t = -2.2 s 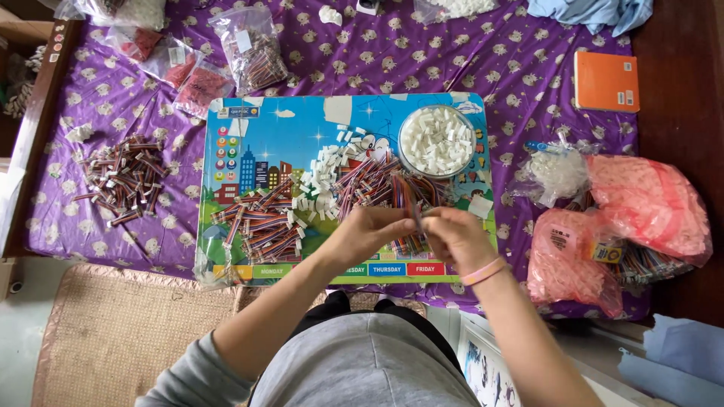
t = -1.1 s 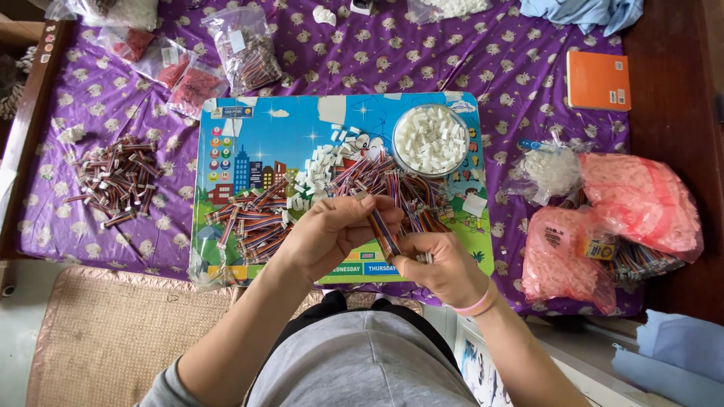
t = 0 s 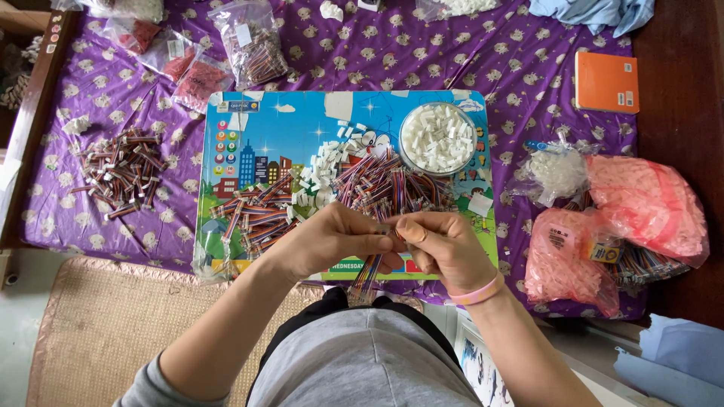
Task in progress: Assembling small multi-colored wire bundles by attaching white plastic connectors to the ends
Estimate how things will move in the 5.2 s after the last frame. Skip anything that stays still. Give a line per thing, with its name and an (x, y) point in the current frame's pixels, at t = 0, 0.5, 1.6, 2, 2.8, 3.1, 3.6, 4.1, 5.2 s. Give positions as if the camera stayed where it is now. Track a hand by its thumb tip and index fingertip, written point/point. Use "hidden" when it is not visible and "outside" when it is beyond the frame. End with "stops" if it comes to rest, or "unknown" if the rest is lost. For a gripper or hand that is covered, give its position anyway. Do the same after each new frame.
multi-colored wire bundle: (374, 258) (369, 250) (376, 247) (374, 249) (370, 253) (369, 255) (370, 256) (373, 249) (291, 207)
handful of white plastic connectors: hidden hidden (430, 258) (423, 263) (438, 266) (438, 268) (439, 270) (430, 248) hidden
left hand: (392, 245)/(402, 255) (400, 231)/(400, 252) (388, 246)/(397, 247) (389, 248)/(400, 251) (387, 254)/(386, 265) (388, 257)/(386, 267) (388, 260)/(391, 267) (387, 251)/(388, 257) (317, 213)/(317, 215)
right hand: (402, 226)/(388, 225) (403, 217)/(392, 213) (409, 234)/(393, 219) (400, 236)/(387, 226) (410, 250)/(399, 234) (412, 254)/(400, 238) (409, 256)/(398, 239) (394, 251)/(392, 242) (435, 207)/(434, 218)

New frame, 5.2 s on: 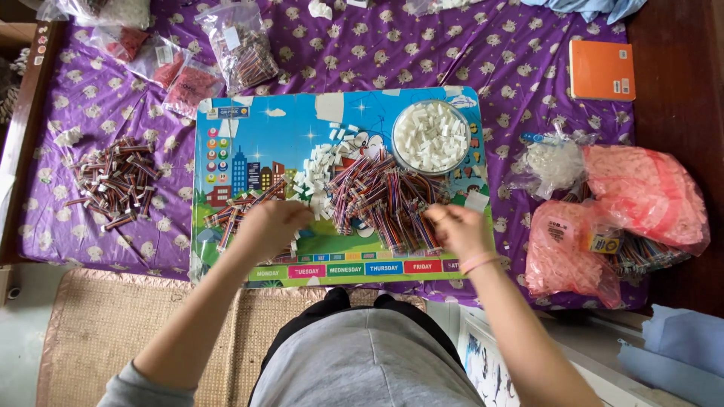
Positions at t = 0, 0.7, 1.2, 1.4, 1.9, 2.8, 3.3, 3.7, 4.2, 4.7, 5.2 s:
multi-colored wire bundle: (283, 215) (263, 216) stops
multi-colored wire bundle: (423, 194) (429, 189) (391, 226) (372, 232) (368, 273) (370, 232) (359, 231) (366, 259) (356, 285) (347, 272) (347, 270)
handful of white plastic connectors: hidden hidden hidden (410, 253) (408, 239) (408, 242) (409, 243) (417, 264) (420, 269) (425, 275) (426, 276)
left hand: (309, 219)/(310, 221) (367, 219)/(371, 217) (397, 218)/(402, 226) (367, 207)/(382, 211) (387, 258)/(396, 261) (383, 231)/(390, 230) (367, 231)/(374, 229) (379, 264)/(390, 262) (375, 298)/(379, 304) (364, 276)/(370, 278) (365, 278)/(368, 279)
right hand: (429, 207)/(429, 218) (444, 194)/(448, 197) (382, 232)/(385, 236) (372, 256)/(377, 260) (362, 232)/(361, 238) (390, 200)/(389, 243) (409, 221)/(383, 205) (390, 235)/(387, 234) (361, 267)/(353, 255) (391, 259)/(381, 255) (391, 262)/(382, 251)

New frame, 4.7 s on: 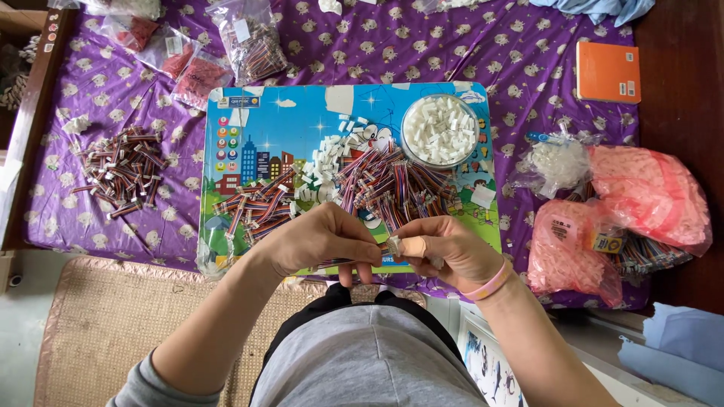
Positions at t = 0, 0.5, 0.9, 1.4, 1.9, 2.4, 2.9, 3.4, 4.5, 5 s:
multi-colored wire bundle: (360, 256) (360, 253) (366, 248) (371, 252) (370, 255) (371, 244) (369, 241) (369, 240) (271, 193) hidden
left hand: (377, 258)/(383, 261) (379, 260)/(381, 262) (380, 256)/(382, 260) (381, 259)/(384, 263) (384, 265)/(386, 268) (386, 254)/(384, 268) (382, 246)/(385, 258) (383, 242)/(381, 261) (291, 210)/(287, 192) (354, 209)/(356, 201)
right hand: (402, 245)/(392, 241) (403, 248)/(393, 237) (397, 244)/(393, 237) (400, 250)/(398, 243) (399, 251)/(396, 247) (390, 242)/(391, 238) (391, 245)/(389, 238) (390, 239)/(390, 233) (454, 231)/(463, 225) (468, 224)/(466, 227)

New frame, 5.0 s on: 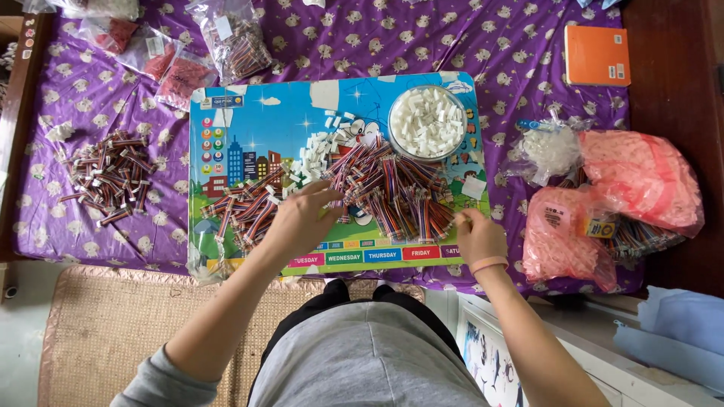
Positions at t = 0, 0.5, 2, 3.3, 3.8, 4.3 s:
multi-colored wire bundle: (441, 213) (411, 211) (369, 213) (364, 248) (364, 244) (366, 250)
handful of white plastic connectors: hidden hidden (420, 229) (429, 259) (433, 261) (420, 245)
left hand: (343, 206)/(345, 198) (390, 224)/(402, 221) (377, 210)/(381, 217) (383, 250)/(387, 256) (379, 250)/(382, 256) (383, 251)/(381, 261)
right hand: (459, 216)/(458, 220) (418, 233)/(410, 234) (413, 215)/(397, 200) (407, 239)/(395, 229) (399, 241)/(392, 232) (385, 252)/(384, 246)

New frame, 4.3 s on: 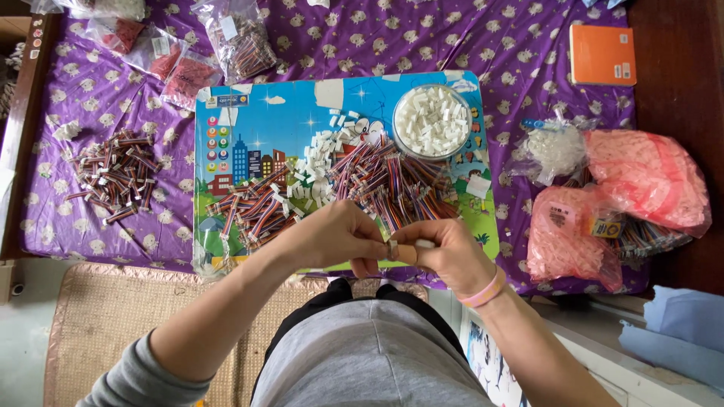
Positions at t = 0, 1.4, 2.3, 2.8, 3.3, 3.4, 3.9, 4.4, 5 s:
multi-colored wire bundle: (371, 248) (265, 161) stops
multi-colored wire bundle: hidden (404, 216) (377, 209) (382, 242) (374, 211) (372, 214) (368, 246) (377, 249) (371, 249)
handful of white plastic connectors: (424, 243) hidden hidden hidden (420, 221) (414, 222) hidden hidden hidden
left hand: (388, 249)/(386, 259) (351, 218)/(354, 215) (378, 188)/(393, 190) (413, 233)/(414, 244) (388, 210)/(394, 208) (383, 209)/(390, 214) (389, 235)/(393, 247) (398, 255)/(407, 261) (389, 255)/(393, 262)
right hand: (389, 250)/(389, 244) (408, 233)/(414, 236) (386, 237)/(379, 243) (394, 199)/(395, 212) (422, 189)/(402, 181) (418, 211)/(402, 197) (398, 234)/(390, 222) (405, 244)/(391, 230) (411, 249)/(402, 229)

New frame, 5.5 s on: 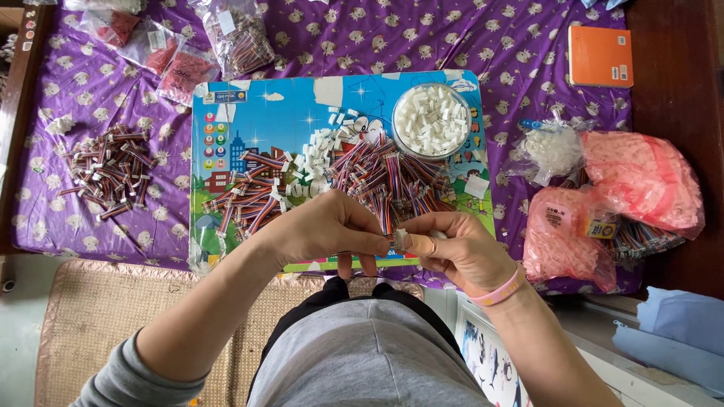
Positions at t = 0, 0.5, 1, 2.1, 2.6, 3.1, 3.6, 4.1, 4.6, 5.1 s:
multi-colored wire bundle: (371, 243) (370, 235) (375, 237) (371, 241) (372, 236) (285, 189) (269, 158) stops
multi-colored wire bundle: hidden hidden hidden hidden hidden (436, 208) (439, 211) (448, 212) (418, 198) (392, 204)
handful of white plastic connectors: hidden hidden (436, 231) (427, 241) (422, 239) hidden hidden hidden hidden hidden
left hand: (386, 252)/(390, 254) (386, 243)/(387, 247) (387, 245)/(391, 249) (383, 248)/(386, 255) (376, 237)/(377, 255) (307, 195)/(309, 195) (349, 202)/(352, 190) (388, 232)/(393, 231) (423, 205)/(425, 217) (407, 185)/(412, 201)
right hand: (402, 242)/(398, 231) (405, 232)/(398, 225) (402, 243)/(401, 236) (386, 249)/(389, 241) (382, 238)/(385, 234) (451, 208)/(453, 225) (455, 229)/(455, 228) (472, 229)/(470, 228) (421, 217)/(411, 226) (391, 240)/(392, 253)

